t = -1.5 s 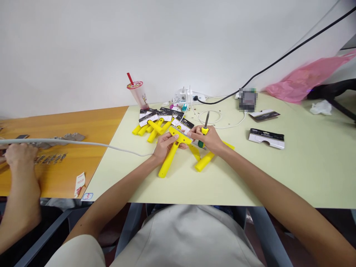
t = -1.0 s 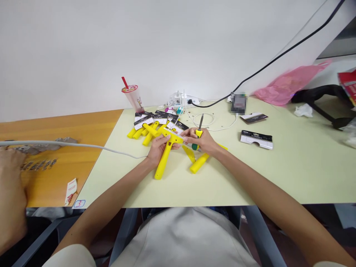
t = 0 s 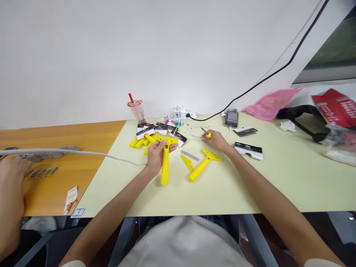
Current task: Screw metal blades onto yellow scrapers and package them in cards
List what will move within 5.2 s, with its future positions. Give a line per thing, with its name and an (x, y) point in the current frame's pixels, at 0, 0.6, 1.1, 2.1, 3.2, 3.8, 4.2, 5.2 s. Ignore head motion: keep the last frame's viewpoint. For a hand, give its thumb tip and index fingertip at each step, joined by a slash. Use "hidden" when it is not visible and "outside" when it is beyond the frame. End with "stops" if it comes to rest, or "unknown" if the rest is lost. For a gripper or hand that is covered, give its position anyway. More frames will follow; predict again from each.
yellow scraper: (166, 156) (174, 167) (175, 168) (176, 169) (177, 173) stops
green and yellow screwdriver: (209, 136) (209, 137) (210, 138) (225, 133) (190, 154) (193, 148) stops
left hand: (168, 137)/(167, 141) (179, 151)/(178, 154) (181, 153)/(179, 155) (182, 155)/(181, 156) (186, 159)/(186, 159) (189, 162)/(188, 161) stops
right hand: (204, 138)/(204, 137) (204, 139)/(204, 140) (205, 139)/(205, 140) (219, 137)/(220, 137) (182, 155)/(185, 156) (180, 157)/(192, 153) (183, 161)/(192, 153) (180, 156)/(191, 153)

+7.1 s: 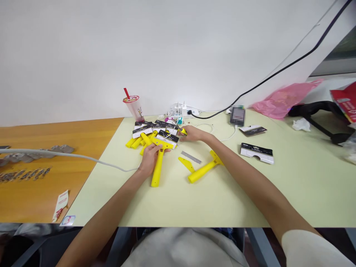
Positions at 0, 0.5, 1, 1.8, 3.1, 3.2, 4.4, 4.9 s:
yellow scraper: (160, 159) (151, 151) (151, 151) (167, 164) (171, 170) stops
green and yellow screwdriver: (184, 131) (180, 133) (176, 135) (209, 134) (224, 133) (224, 132) (195, 154) (192, 154)
left hand: (164, 143)/(162, 144) (152, 137)/(149, 140) (153, 136)/(149, 140) (170, 148)/(169, 149) (178, 155)/(178, 155) (178, 155)/(178, 155) (182, 158)/(181, 159) (182, 157)/(181, 159)
right hand: (181, 140)/(179, 136) (179, 137)/(174, 136) (173, 139)/(173, 137) (202, 139)/(202, 138) (213, 135)/(221, 136) (213, 135)/(219, 135) (185, 160)/(186, 160) (182, 163)/(186, 161)

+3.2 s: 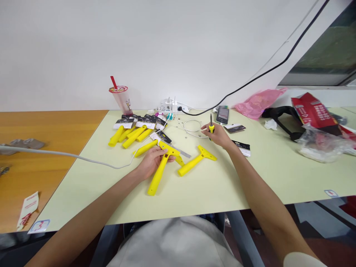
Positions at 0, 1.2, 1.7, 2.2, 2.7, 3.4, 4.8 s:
green and yellow screwdriver: (211, 128) (186, 149) (183, 148) (186, 154) (187, 152) (187, 149) (204, 128)
left hand: (170, 150)/(169, 150) (173, 152)/(172, 153) (174, 152)/(172, 153) (172, 153)/(171, 154) (173, 154)/(167, 142) (171, 162)/(172, 155) (164, 155)/(159, 144)
right hand: (202, 131)/(207, 132) (176, 154)/(177, 154) (173, 157)/(177, 155) (171, 157)/(176, 156) (173, 153)/(176, 154) (173, 148)/(176, 150) (205, 125)/(208, 126)

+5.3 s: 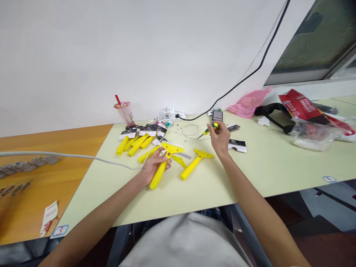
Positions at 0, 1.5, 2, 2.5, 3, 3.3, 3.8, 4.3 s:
green and yellow screwdriver: (208, 131) (191, 136) (186, 140) (185, 141) (184, 142) (183, 142) (183, 143) (178, 140)
left hand: (168, 158)/(163, 149) (171, 160)/(169, 153) (171, 160)/(169, 153) (171, 160)/(169, 153) (171, 159)/(168, 153) (171, 159)/(168, 153) (173, 162)/(170, 155) (174, 162)/(170, 156)
right hand: (208, 123)/(211, 124) (200, 126)/(199, 129) (193, 130)/(193, 134) (191, 131)/(192, 134) (188, 135)/(191, 134) (188, 138)/(189, 133) (189, 141)/(191, 122) (179, 142)/(178, 128)

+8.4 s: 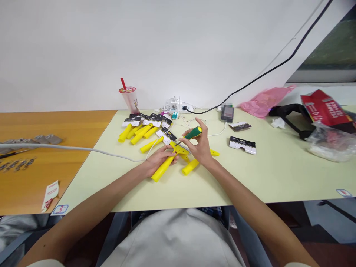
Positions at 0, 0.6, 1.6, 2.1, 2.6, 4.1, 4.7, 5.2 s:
green and yellow screwdriver: (189, 136) (187, 136) (186, 135) (186, 134) (187, 134) (187, 135) (205, 122) (212, 122)
right hand: (181, 138)/(194, 117) (182, 139)/(191, 118) (181, 141)/(187, 119) (184, 139)/(191, 116) (181, 140)/(188, 122) (180, 139)/(185, 138) (201, 124)/(207, 119) (206, 121)/(212, 118)

